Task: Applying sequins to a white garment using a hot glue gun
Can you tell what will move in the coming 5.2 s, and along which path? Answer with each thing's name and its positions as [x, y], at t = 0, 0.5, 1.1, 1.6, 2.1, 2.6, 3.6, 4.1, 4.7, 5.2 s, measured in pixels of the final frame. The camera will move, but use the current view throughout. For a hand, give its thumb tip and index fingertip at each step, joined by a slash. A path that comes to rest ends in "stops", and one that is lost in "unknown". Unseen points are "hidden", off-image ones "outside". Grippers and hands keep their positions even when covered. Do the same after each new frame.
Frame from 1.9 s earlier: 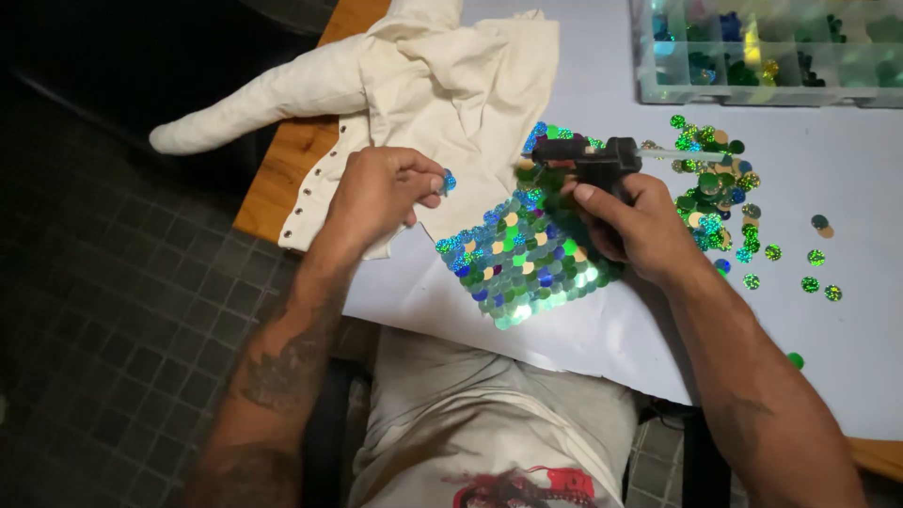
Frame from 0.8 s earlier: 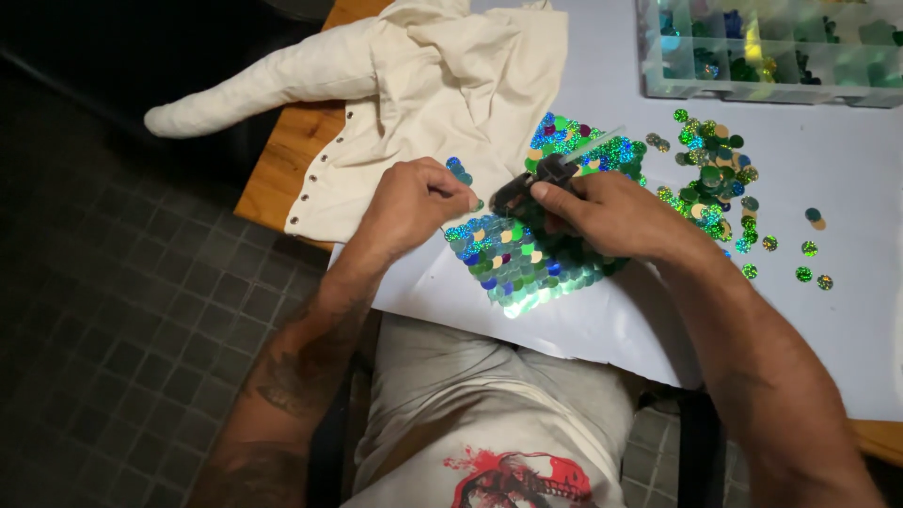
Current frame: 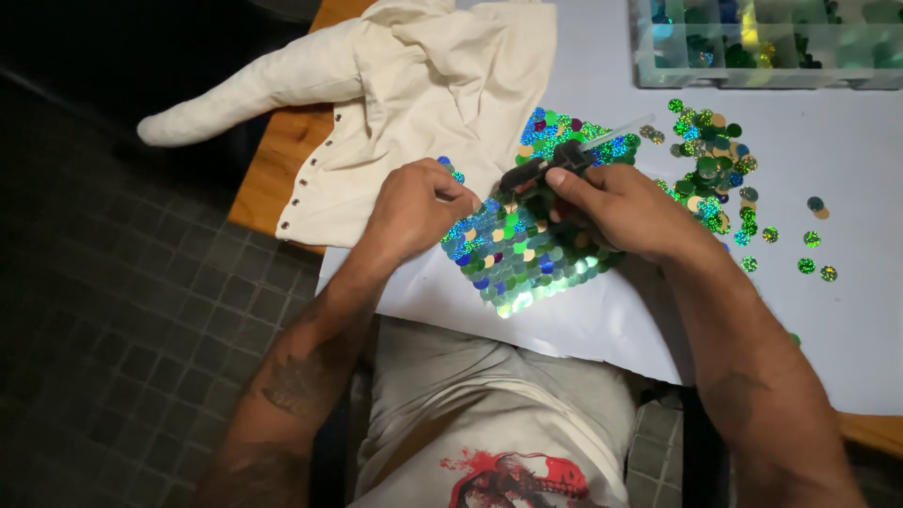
black hot glue gun: [550, 168] [558, 168] [561, 167] [527, 189] [525, 190] [523, 191] [505, 188] [535, 177] [541, 179] [554, 166]
blue-green round sequin: [459, 176] [460, 178] [461, 179] [462, 182] [455, 178] [450, 176] [441, 171] [461, 212] [466, 212] hidden
left hand: [470, 204]/[471, 201] [476, 213]/[469, 194] [451, 173]/[461, 164] [453, 183]/[457, 178] [444, 183]/[446, 162] [453, 182]/[455, 173] [438, 160]/[436, 168] [445, 214]/[460, 191] [453, 204]/[465, 186] [449, 201]/[446, 172]
right hand: [543, 175]/[570, 226] [553, 175]/[583, 227] [550, 175]/[578, 224] [519, 196]/[554, 242] [514, 197]/[551, 246] [514, 195]/[549, 244] [498, 195]/[538, 237] [529, 184]/[561, 234] [536, 185]/[568, 235] [549, 177]/[572, 225]

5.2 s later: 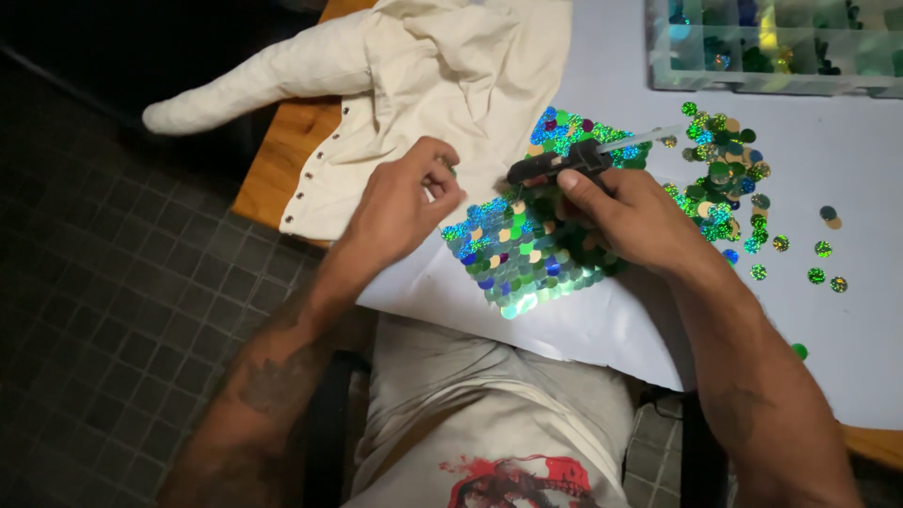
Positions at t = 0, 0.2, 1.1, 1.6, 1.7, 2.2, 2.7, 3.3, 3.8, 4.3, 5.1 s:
black hot glue gun: [564, 162] [575, 150] [570, 152] [534, 185] [521, 189] [504, 187] [506, 184] [542, 166] [560, 148] [573, 137] [567, 141]
blue-green round sequin: hidden hidden [449, 172] [446, 172] [446, 172] [455, 208] [457, 213] [463, 212] [464, 215] [461, 215] hidden
left hand: [456, 195]/[454, 165] [437, 209]/[466, 189] [435, 184]/[449, 164] [449, 178]/[453, 175] [447, 182]/[450, 175] [439, 207]/[446, 200] [445, 215]/[452, 210] [457, 213]/[459, 206] [461, 217]/[442, 195] [421, 228]/[455, 217] [429, 167]/[436, 154]
right hand: [559, 173]/[580, 223] [575, 171]/[597, 223] [564, 176]/[595, 226] [529, 193]/[560, 237] [528, 198]/[558, 243] [500, 197]/[533, 244] [502, 192]/[530, 241] [529, 176]/[557, 229] [559, 156]/[571, 217] [582, 141]/[571, 198] [567, 147]/[580, 214]

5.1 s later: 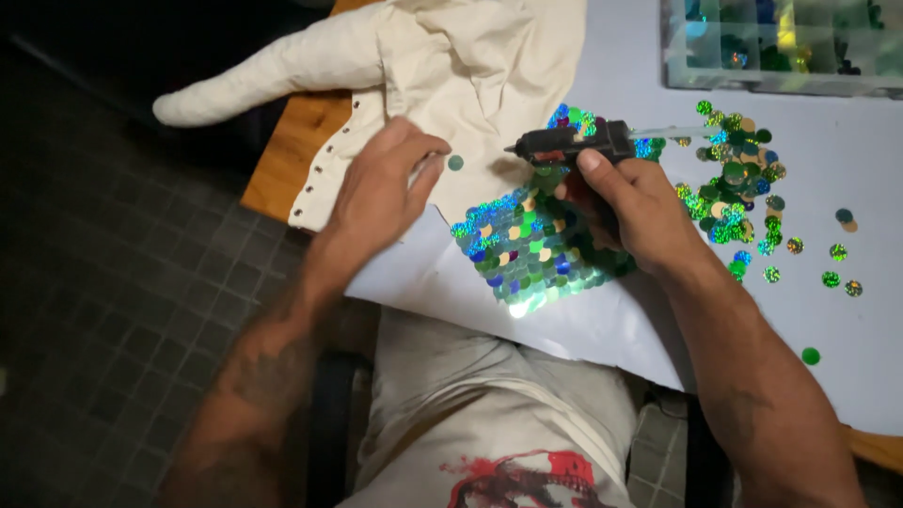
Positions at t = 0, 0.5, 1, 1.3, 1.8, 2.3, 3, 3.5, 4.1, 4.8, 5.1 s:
black hot glue gun: [578, 143] [542, 182] [500, 189] [500, 191] [536, 174] [545, 172] [560, 161] [558, 165] [556, 166] [553, 156] [543, 156]
blue-green round sequin: [456, 162] [453, 187] [450, 214] [453, 211] [458, 216] [465, 216] [465, 219] [465, 219] [465, 219] hidden hidden
left hand: [438, 167]/[446, 153] [445, 182]/[452, 172] [443, 213]/[446, 207] [440, 211]/[447, 208] [448, 212]/[453, 212] [455, 215]/[456, 213] [424, 202]/[434, 178] [424, 239]/[466, 221] [424, 243]/[463, 212] [532, 305]/[566, 292] [728, 245]/[748, 245]
right hand: [578, 148]/[590, 216] [527, 192]/[552, 238] [494, 201]/[528, 246] [487, 200]/[526, 247] [528, 183]/[555, 232] [534, 183]/[563, 238] [556, 175]/[578, 234] [556, 175]/[580, 235] [550, 176]/[577, 235] [539, 162]/[548, 211] [540, 161]/[531, 203]

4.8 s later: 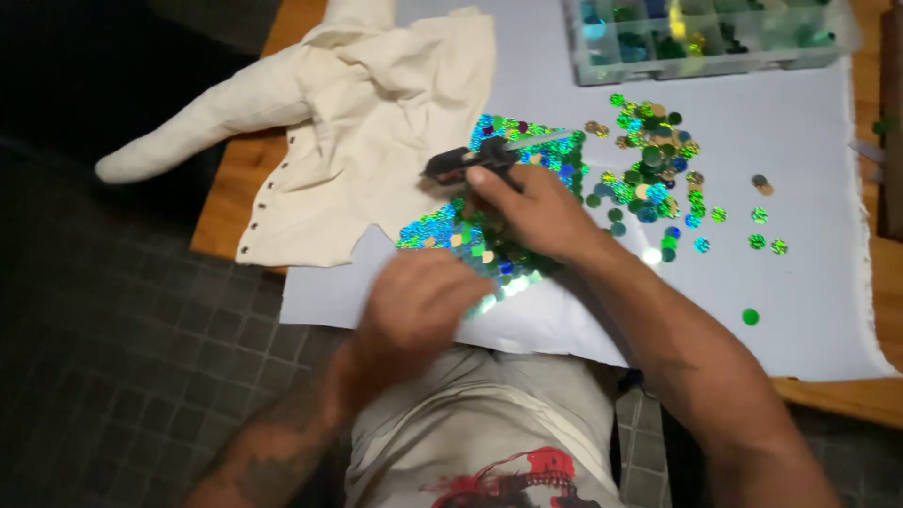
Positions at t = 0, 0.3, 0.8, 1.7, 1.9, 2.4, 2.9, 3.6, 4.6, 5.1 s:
black hot glue gun: [476, 161] [468, 163] [464, 160] [454, 155] [460, 155] [449, 205] [428, 204] [451, 188] [459, 177] [459, 177]
teal round sequin: hidden hidden hidden [689, 250] [551, 255] [388, 240] [386, 239] [398, 243] [394, 241] [390, 237]
left hand: [462, 302]/[495, 285] [647, 220]/[664, 218] [634, 172]/[648, 185] [686, 242]/[671, 237] [537, 257]/[536, 223] [388, 241]/[387, 238] [385, 241]/[384, 236] [391, 241]/[390, 238] [357, 255]/[385, 262] [359, 261]/[388, 261]
right hand: [461, 169]/[482, 213] [465, 167]/[467, 208] [474, 168]/[456, 205] [522, 200]/[498, 193] [490, 205]/[466, 188] [441, 215]/[483, 253] [421, 216]/[463, 253] [442, 202]/[483, 243] [453, 182]/[492, 234] [449, 186]/[493, 236]

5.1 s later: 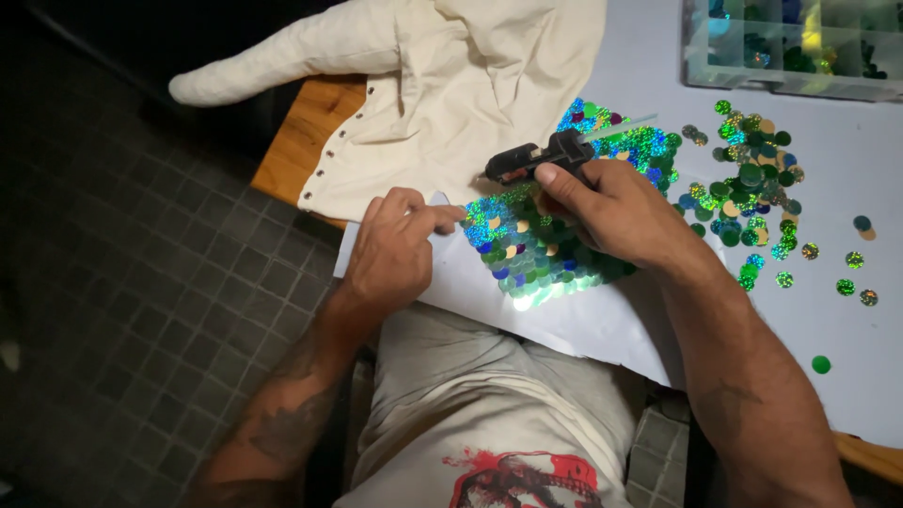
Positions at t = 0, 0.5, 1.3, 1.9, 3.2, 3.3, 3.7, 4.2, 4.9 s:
black hot glue gun: [546, 158] [552, 152] [551, 154] [649, 106] outside outside outside outside outside
dark blue round sequin: hidden hidden hidden hidden hidden hidden [780, 191] [785, 170] [661, 290]
left hand: [417, 227]/[448, 233] [406, 234]/[435, 224] [403, 239]/[444, 219] [501, 278]/[517, 283] [727, 210]/[744, 204] [736, 205]/[746, 202] [784, 196]/[826, 165] [791, 164]/[802, 160] [650, 296]/[652, 282]
right hand: [535, 166]/[567, 227] [542, 164]/[575, 222] [550, 160]/[575, 221] [628, 121]/[630, 196] outside/[902, 155] outside outside outside outside/[894, 155]

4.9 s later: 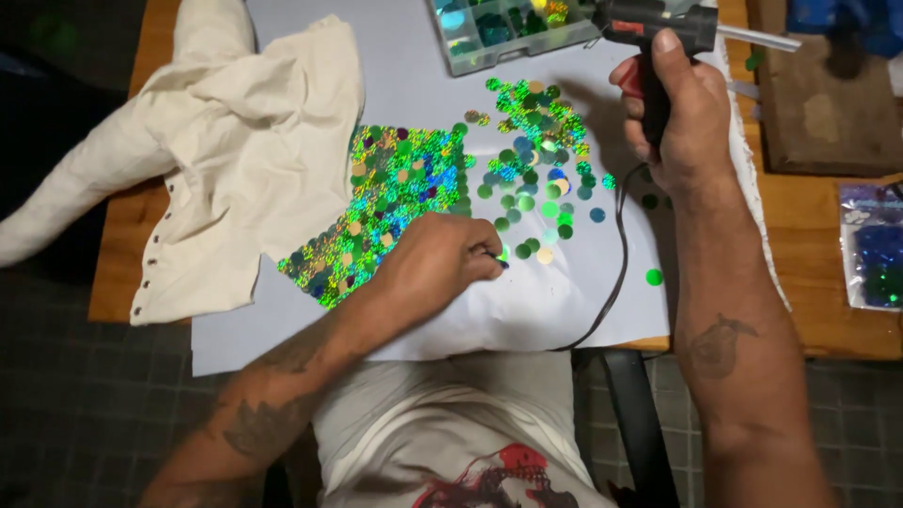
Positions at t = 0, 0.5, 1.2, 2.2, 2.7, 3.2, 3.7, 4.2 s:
black hot glue gun: [660, 25] [637, 36] [603, 55] [442, 84] [446, 112] [478, 125] [483, 146] [470, 159]
white garment with sequined panel: [271, 162] [271, 162] [271, 162] [292, 172] [298, 176] [314, 168] [304, 174] [309, 169]
left hand: [494, 273]/[490, 260] [477, 254]/[495, 243] [507, 265]/[527, 266] [292, 133]/[300, 127] [288, 137]/[298, 126] [330, 74]/[332, 69] [225, 140]/[154, 141] [185, 76]/[179, 79]
right hand: [668, 34]/[617, 80] [640, 44]/[600, 89] [602, 64]/[579, 106] [439, 144]/[443, 91] [436, 175]/[457, 118] [465, 177]/[469, 156] [471, 197]/[479, 177] [463, 208]/[488, 168]

